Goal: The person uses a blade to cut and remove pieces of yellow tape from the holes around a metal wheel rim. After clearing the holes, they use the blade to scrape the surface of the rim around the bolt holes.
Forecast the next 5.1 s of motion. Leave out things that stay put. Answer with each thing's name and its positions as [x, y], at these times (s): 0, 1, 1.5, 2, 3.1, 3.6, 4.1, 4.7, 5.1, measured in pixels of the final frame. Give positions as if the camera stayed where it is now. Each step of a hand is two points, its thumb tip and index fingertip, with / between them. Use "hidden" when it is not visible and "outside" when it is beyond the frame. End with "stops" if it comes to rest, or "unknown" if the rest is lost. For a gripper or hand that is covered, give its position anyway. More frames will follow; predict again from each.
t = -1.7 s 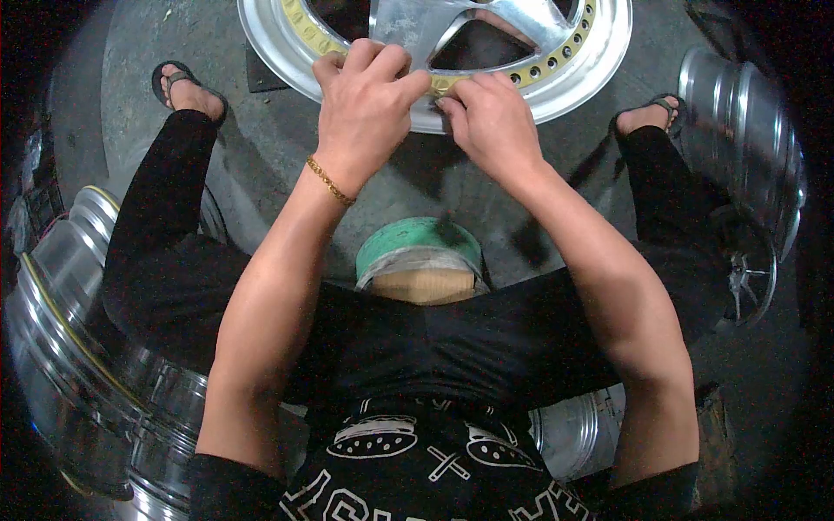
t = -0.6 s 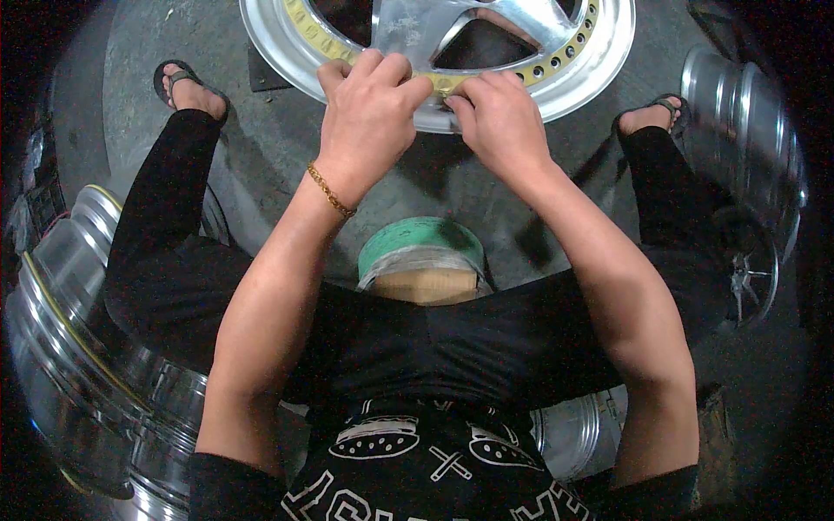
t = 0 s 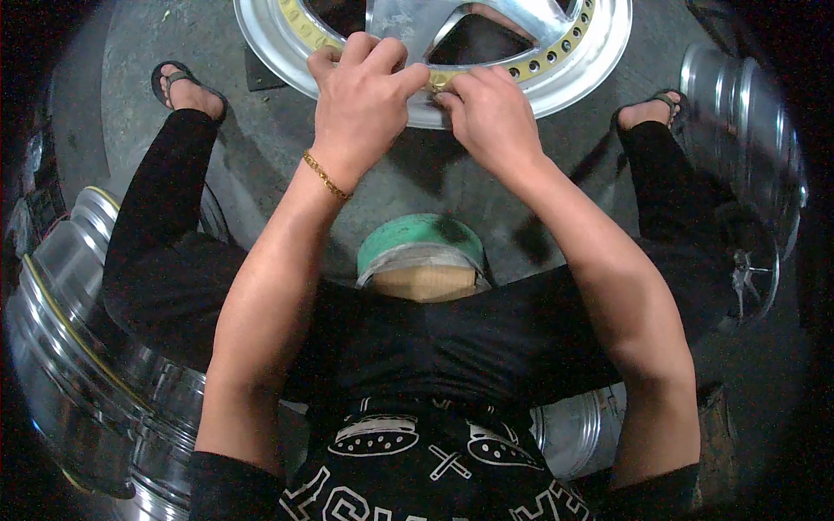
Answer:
flat metal blade: hidden hidden hidden hidden [416, 93] [416, 92] [389, 68] [381, 66] [390, 72]
left hand: [402, 77]/[416, 77] [404, 79]/[416, 78] [401, 81]/[413, 80] [404, 74]/[416, 73] [421, 95]/[416, 86] [417, 90]/[411, 83] [420, 67]/[396, 64] [410, 73]/[390, 95] [415, 81]/[394, 103]
right hand: [445, 92]/[455, 89] [445, 93]/[454, 88] [445, 94]/[456, 89] [442, 95]/[449, 88] [490, 90]/[482, 82] [487, 96]/[479, 89] [453, 19]/outside [445, 87]/[449, 75] [443, 83]/[447, 73]

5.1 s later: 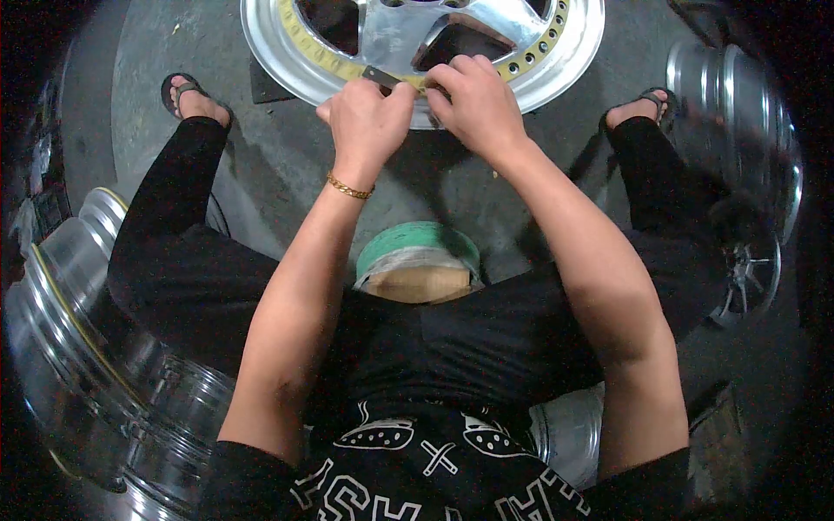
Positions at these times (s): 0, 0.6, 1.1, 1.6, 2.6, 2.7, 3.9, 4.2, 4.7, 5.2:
flat metal blade: [382, 78] [381, 75] [383, 74] [396, 69] [396, 65] [395, 65] [426, 68] [430, 64] [419, 73] [417, 74]
left hand: [404, 86]/[387, 108] [403, 83]/[388, 106] [404, 79]/[392, 101] [414, 78]/[400, 92] [418, 75]/[406, 76] [416, 75]/[405, 77] [413, 78]/[407, 65] [417, 76]/[414, 61] [404, 91]/[407, 76] [404, 91]/[406, 71]
right hand: [431, 87]/[434, 78] [430, 87]/[436, 79] [431, 88]/[435, 79] [433, 90]/[435, 80] [432, 92]/[433, 81] [432, 91]/[434, 82] [439, 61]/[425, 43] [450, 54]/[449, 43] [430, 59]/[429, 58] [424, 54]/[420, 54]

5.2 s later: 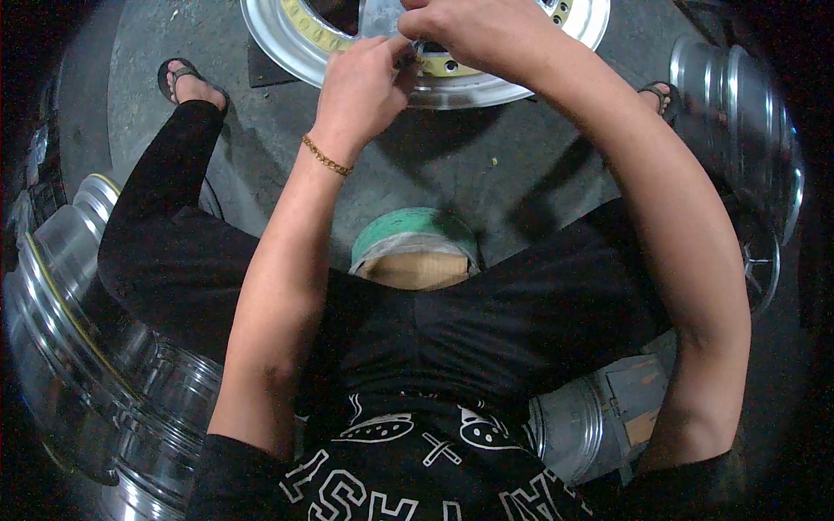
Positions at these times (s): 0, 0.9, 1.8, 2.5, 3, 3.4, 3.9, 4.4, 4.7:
flat metal blade: [417, 53] [418, 53] [424, 48] [428, 63] [434, 67] [427, 67] [425, 66] [419, 62] [426, 66]
left hand: [403, 70]/[406, 51] [410, 70]/[412, 51] [400, 64]/[410, 53] [408, 61]/[418, 53] [413, 53]/[414, 43] [423, 54]/[419, 44] [421, 46]/[420, 38] [412, 63]/[411, 54] [412, 68]/[417, 58]
right hand: [425, 32]/[422, 32] [436, 39]/[431, 35] [448, 36]/[447, 32] [466, 46]/[462, 39] [474, 84]/[472, 74] [476, 87]/[476, 78] [478, 89]/[473, 80] [470, 63]/[447, 51] [471, 61]/[442, 48]

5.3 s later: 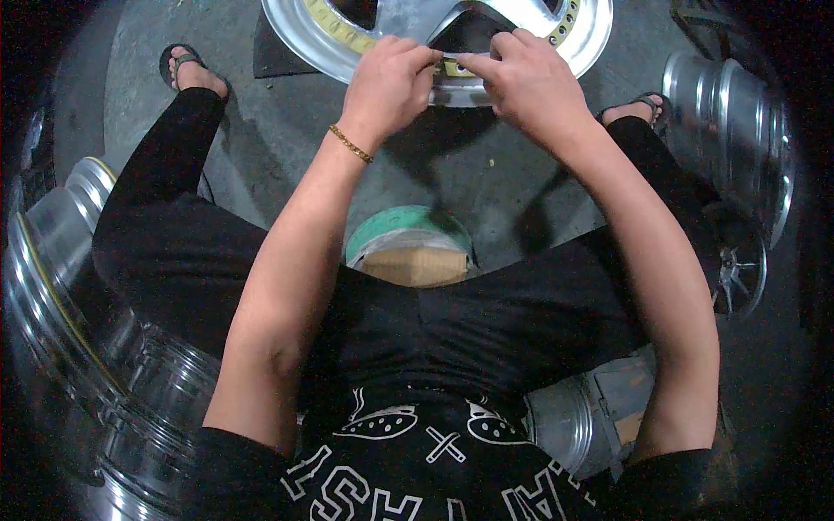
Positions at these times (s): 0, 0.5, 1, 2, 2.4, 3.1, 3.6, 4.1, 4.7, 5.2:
flat metal blade: [443, 61] [457, 66] [464, 75] [458, 73] [462, 82] [458, 80] [571, 26] [605, 1] outside outside
left hand: [427, 65]/[439, 52] [430, 65]/[442, 52] [430, 63]/[439, 55] [438, 61]/[429, 54] [437, 61]/[427, 54] [436, 60]/[428, 53] [413, 32]/[399, 23] [435, 64]/[414, 37] [500, 208]/[490, 192] [474, 181]/[486, 169]
right hand: [488, 74]/[476, 62] [486, 85]/[473, 64] [480, 88]/[470, 66] [475, 85]/[467, 71] [470, 91]/[465, 79] [464, 92]/[465, 82] [585, 52]/[579, 16] [626, 12]/outside [665, 16]/outside [633, 6]/outside

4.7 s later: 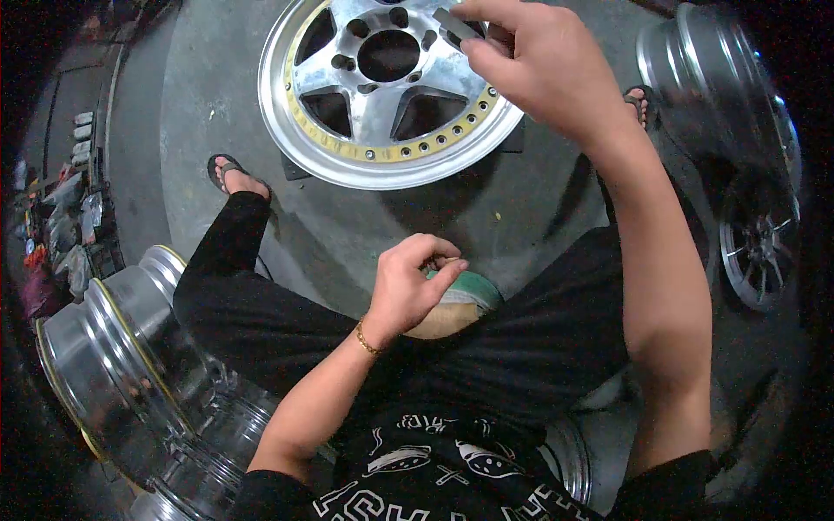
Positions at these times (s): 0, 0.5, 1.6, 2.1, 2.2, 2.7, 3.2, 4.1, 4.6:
flat metal blade: [456, 26] [451, 30] outside outside outside outside outside [560, 40] [501, 69]
left hand: [460, 259]/[449, 248] [455, 240]/[465, 227] [461, 226]/[458, 221] [449, 222]/[445, 222] [447, 222]/[448, 219] [459, 222]/[452, 219] [469, 222]/[457, 210] [241, 144]/[255, 135] [268, 117]/[283, 124]
right hand: [477, 40]/[466, 21] [464, 48]/[455, 13] [517, 7]/outside [519, 5]/outside [520, 7]/outside [517, 8]/outside [514, 12]/outside [563, 44]/[564, 50] [504, 75]/[507, 76]

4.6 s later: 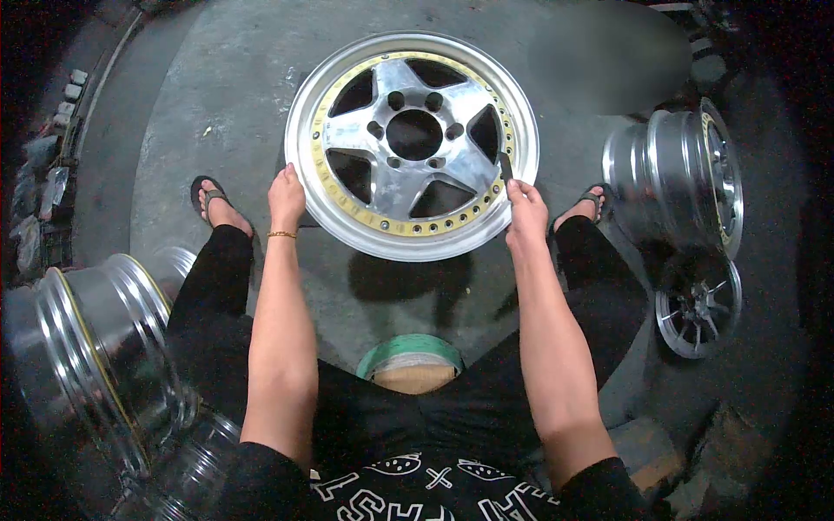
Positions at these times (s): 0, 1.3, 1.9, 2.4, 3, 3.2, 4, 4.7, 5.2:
flat metal blade: [506, 169] [462, 216] [451, 193] [446, 197] [448, 204] [441, 220] [423, 242] stops
left hand: [288, 159]/[294, 170] [403, 227]/[393, 226] [415, 258]/[415, 238] [418, 254]/[415, 234] [413, 257]/[413, 234] [407, 253]/[407, 233] stops
right hand: [508, 176]/[508, 176] [439, 211]/[450, 207] [460, 203]/[462, 199] [455, 208]/[458, 201] [464, 219]/[461, 212] [458, 230]/[460, 222] [441, 261]/[442, 254] stops

